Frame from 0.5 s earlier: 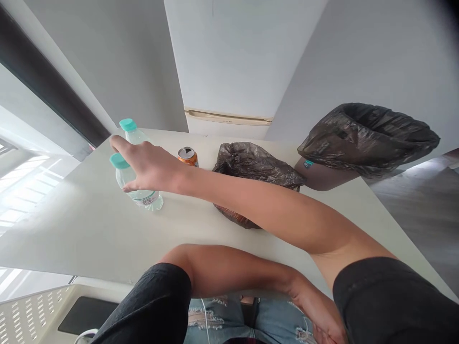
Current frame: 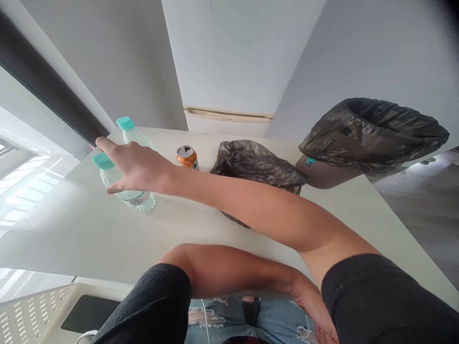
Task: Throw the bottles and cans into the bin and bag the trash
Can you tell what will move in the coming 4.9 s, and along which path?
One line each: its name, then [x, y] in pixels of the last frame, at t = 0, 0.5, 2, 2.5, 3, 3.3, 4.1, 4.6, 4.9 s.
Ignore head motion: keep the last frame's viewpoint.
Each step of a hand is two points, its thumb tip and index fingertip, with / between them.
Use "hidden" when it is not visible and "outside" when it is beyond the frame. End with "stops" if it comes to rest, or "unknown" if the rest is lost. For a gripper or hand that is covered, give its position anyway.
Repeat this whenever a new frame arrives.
clear plastic bottle with teal cap: [128, 188] [118, 185] stops
orange soda can: [234, 202] [234, 202] [248, 172] [189, 197] [182, 196] stops
loose black trash bag: [252, 174] [252, 174] [252, 174] [252, 174] [252, 174] [252, 174] [269, 194] [269, 193] [266, 197]
right hand: [110, 194]/[99, 165] [212, 157]/[217, 159] [255, 187]/[262, 142] [188, 208]/[181, 181] [182, 207]/[177, 178] [281, 178]/[279, 171] [340, 172]/[311, 177] [327, 172]/[328, 163] [324, 173]/[308, 171]

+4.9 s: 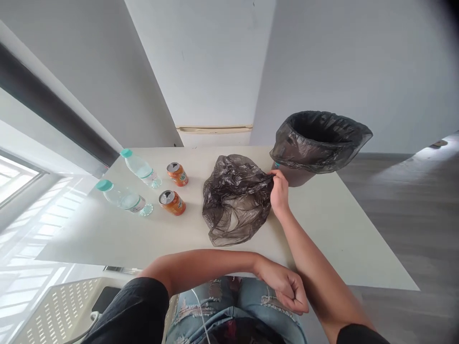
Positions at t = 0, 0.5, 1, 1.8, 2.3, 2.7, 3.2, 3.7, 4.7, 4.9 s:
loose black trash bag: [235, 199] [243, 203] [261, 222] [273, 241] [244, 231] [240, 226] [229, 218] [226, 218] [239, 218] [236, 216]
left hand: [288, 306]/[279, 293] [235, 243]/[240, 242] [187, 236]/[195, 227] [209, 238]/[223, 233] [219, 187]/[224, 180] [223, 215]/[216, 200] [215, 214]/[209, 199] [211, 213]/[207, 199] [214, 203]/[210, 187] [208, 189]/[206, 173]
right hand: [274, 176]/[266, 175] [269, 181]/[266, 176] [304, 266]/[310, 272] [305, 223]/[296, 219] [292, 267]/[281, 252] [272, 225]/[269, 203] [276, 211]/[272, 204] [279, 213]/[274, 209] [290, 213]/[288, 214] [291, 213]/[290, 215]

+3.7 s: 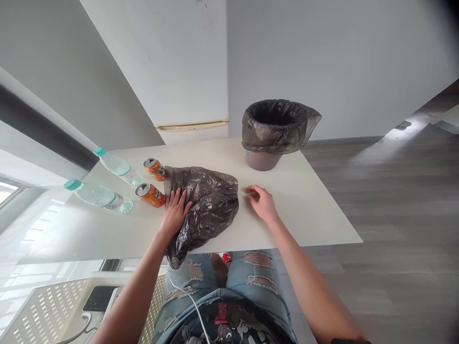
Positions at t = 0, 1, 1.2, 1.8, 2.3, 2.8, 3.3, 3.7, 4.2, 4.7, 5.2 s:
loose black trash bag: [204, 205] [209, 202] [207, 200] [202, 200] [202, 198] [227, 201] [235, 202] [232, 195] stops
left hand: [190, 202]/[186, 190] [187, 191]/[185, 177] [176, 177]/[175, 163] [233, 182]/[242, 174] [226, 183]/[237, 174] [212, 182]/[218, 172] [240, 177]/[245, 167] [294, 220]/[289, 196] [276, 210]/[271, 187] [232, 190]/[227, 173] [221, 185]/[212, 169]
right hand: [248, 195]/[245, 192] [260, 194]/[259, 195] [261, 194]/[260, 196] [255, 199]/[254, 202] [255, 200]/[253, 204] [285, 209]/[283, 213] [297, 209]/[293, 211] [297, 210]/[293, 213] stops

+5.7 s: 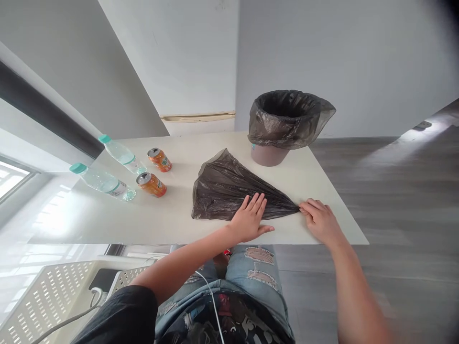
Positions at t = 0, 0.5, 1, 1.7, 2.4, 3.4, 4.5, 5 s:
loose black trash bag: [234, 189] [236, 192] [233, 188] [234, 192] [252, 197] [253, 196] [229, 192] [232, 194]
left hand: [273, 229]/[265, 200] [208, 215]/[199, 193] [291, 211]/[293, 191] [220, 160]/[216, 151] [198, 189]/[200, 180] [211, 196]/[214, 183] [219, 188]/[222, 172] [238, 187]/[238, 172]
right hand: [303, 209]/[299, 213] [303, 210]/[299, 213] [302, 209]/[299, 213] [303, 209]/[299, 213] [337, 208]/[328, 204] [321, 201]/[321, 194] [234, 193]/[234, 178] [245, 185]/[243, 173]

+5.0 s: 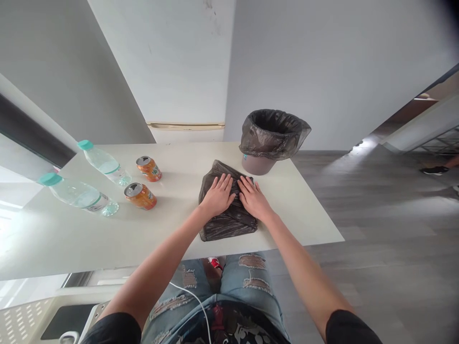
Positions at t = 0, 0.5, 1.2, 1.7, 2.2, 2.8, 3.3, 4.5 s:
loose black trash bag: [228, 203] [227, 203] [228, 203] [227, 217] [231, 214] [227, 206] [223, 206] [227, 224]
left hand: [234, 196]/[233, 181] [236, 199]/[236, 184] [206, 254]/[210, 232] [200, 260]/[208, 257] [207, 198]/[208, 203] [214, 180]/[214, 176] [229, 210]/[229, 193] [215, 259]/[224, 247]
right hand: [241, 194]/[237, 182] [239, 196]/[235, 183] [248, 243]/[245, 222] [258, 259]/[248, 257] [260, 218]/[258, 216] [254, 199]/[254, 194] [232, 215]/[228, 199] [250, 256]/[239, 242]

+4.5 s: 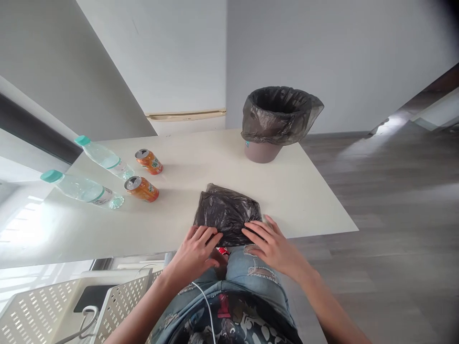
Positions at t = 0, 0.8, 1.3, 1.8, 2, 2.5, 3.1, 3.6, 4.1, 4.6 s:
loose black trash bag: [228, 214] [232, 206] [230, 206] [232, 205] [226, 211] [222, 226] [230, 197] [232, 225] [242, 213] [243, 202]
left hand: [216, 249]/[225, 237] [234, 214]/[235, 195] [226, 215]/[225, 190] [221, 197]/[226, 186] [216, 199]/[217, 196] [217, 216]/[212, 210] [229, 197]/[223, 194] [213, 227]/[228, 223] [227, 218]/[233, 215] [230, 202]/[229, 188]
right hand: [252, 245]/[240, 232] [250, 206]/[247, 194] [245, 220]/[243, 202] [259, 229]/[254, 219] [244, 232]/[238, 222] [235, 218]/[239, 208] [236, 199]/[238, 191] [250, 231]/[236, 228] [247, 229]/[244, 220] [252, 206]/[262, 189]

